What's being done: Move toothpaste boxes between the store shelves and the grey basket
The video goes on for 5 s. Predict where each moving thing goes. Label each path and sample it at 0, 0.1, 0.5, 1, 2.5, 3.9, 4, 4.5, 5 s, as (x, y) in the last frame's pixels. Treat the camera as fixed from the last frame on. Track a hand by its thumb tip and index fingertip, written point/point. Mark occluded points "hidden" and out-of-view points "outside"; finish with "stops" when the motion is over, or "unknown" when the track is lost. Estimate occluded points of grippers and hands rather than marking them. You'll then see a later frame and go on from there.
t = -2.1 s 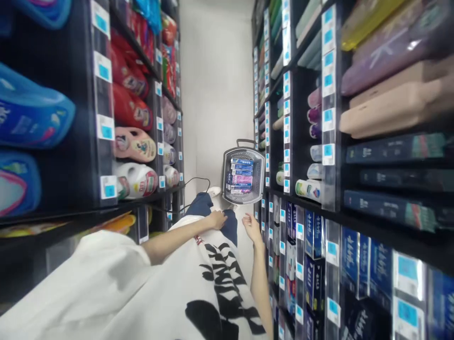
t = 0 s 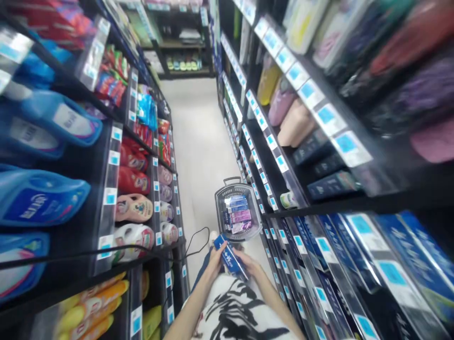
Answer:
blue toothpaste box: (231, 259) (231, 259) (251, 264) (277, 268) (276, 264) (359, 295) (366, 293) (364, 266) (354, 249)
left hand: (226, 242)/(224, 242) (226, 242)/(224, 241) (241, 250)/(240, 248) (263, 267)/(260, 254) (252, 245)/(255, 251) (285, 297)/(286, 283) (284, 295)/(285, 282) (280, 288)/(281, 279) (279, 284)/(279, 278)
right hand: (231, 249)/(228, 256) (235, 258)/(231, 261) (267, 272)/(266, 263) (309, 275)/(294, 266) (309, 270)/(295, 262) (371, 331)/(380, 321) (375, 328)/(384, 320) (376, 298)/(394, 302) (375, 292)/(384, 293)

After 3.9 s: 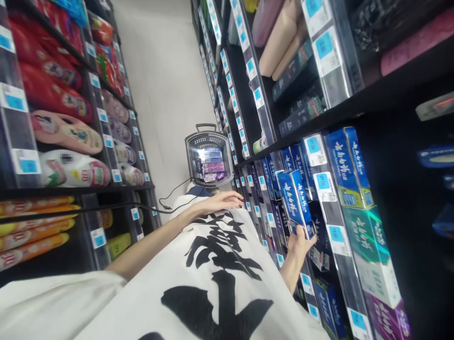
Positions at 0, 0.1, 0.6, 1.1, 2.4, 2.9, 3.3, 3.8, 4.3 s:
blue toothpaste box: (296, 203) (301, 200) (306, 186) (303, 173) stops
left hand: (240, 206)/(243, 201) (239, 205)/(242, 200) (237, 201)/(239, 199) (237, 200)/(238, 199) (237, 200)/(237, 199) (239, 200)/(239, 199) (240, 200)/(239, 200) (220, 191)/(222, 192) (190, 170)/(193, 172)
right hand: (297, 224)/(305, 220) (300, 222)/(307, 218) (307, 206)/(318, 210) (307, 202)/(313, 204) (303, 196)/(312, 205) unknown

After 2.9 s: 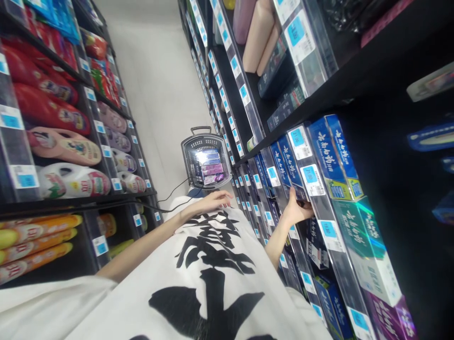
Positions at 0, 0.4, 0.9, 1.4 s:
left hand: (231, 200)/(232, 199) (232, 200)/(232, 200) (212, 192)/(215, 193) (183, 174)/(187, 175)

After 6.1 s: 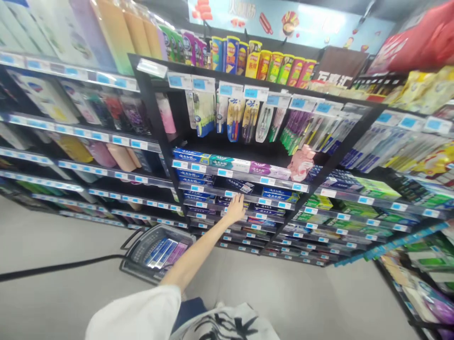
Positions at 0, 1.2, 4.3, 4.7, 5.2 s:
dark navy toothpaste box: hidden (262, 261) (251, 188) (248, 187) hidden
left hand: (243, 209)/(243, 195) (239, 197)/(245, 184) (241, 196)/(243, 181) (240, 196)/(242, 181) (243, 192)/(242, 183)

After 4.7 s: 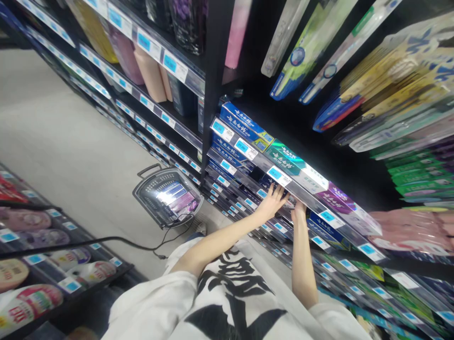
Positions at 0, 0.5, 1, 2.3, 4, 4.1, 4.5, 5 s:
purple and white toothpaste box: (186, 205) (186, 205) (186, 205) (186, 205) (182, 208) (180, 208) (175, 222) (173, 271)
left hand: (276, 208)/(290, 193) (282, 207)/(287, 194) (285, 212)/(287, 199) (181, 266)/(176, 265) (193, 252)/(191, 251) (194, 252)/(193, 251) unknown
right hand: (299, 191)/(297, 189) (273, 232)/(270, 234) (269, 244)/(272, 252) (179, 241)/(176, 249) (185, 206)/(183, 209) (184, 206)/(183, 209) (183, 225)/(181, 228) unknown

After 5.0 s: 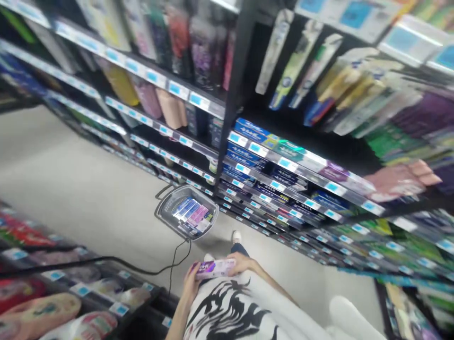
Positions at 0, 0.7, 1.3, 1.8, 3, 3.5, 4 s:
purple and white toothpaste box: (216, 268) (262, 269) (300, 274) (287, 253) outside (373, 278) (376, 227)
left hand: (199, 263)/(198, 261) (245, 276)/(235, 255) (274, 263)/(266, 238) (268, 246)/(260, 225) (351, 306)/(338, 284) (365, 217)/(369, 207) (342, 189)/(356, 178)

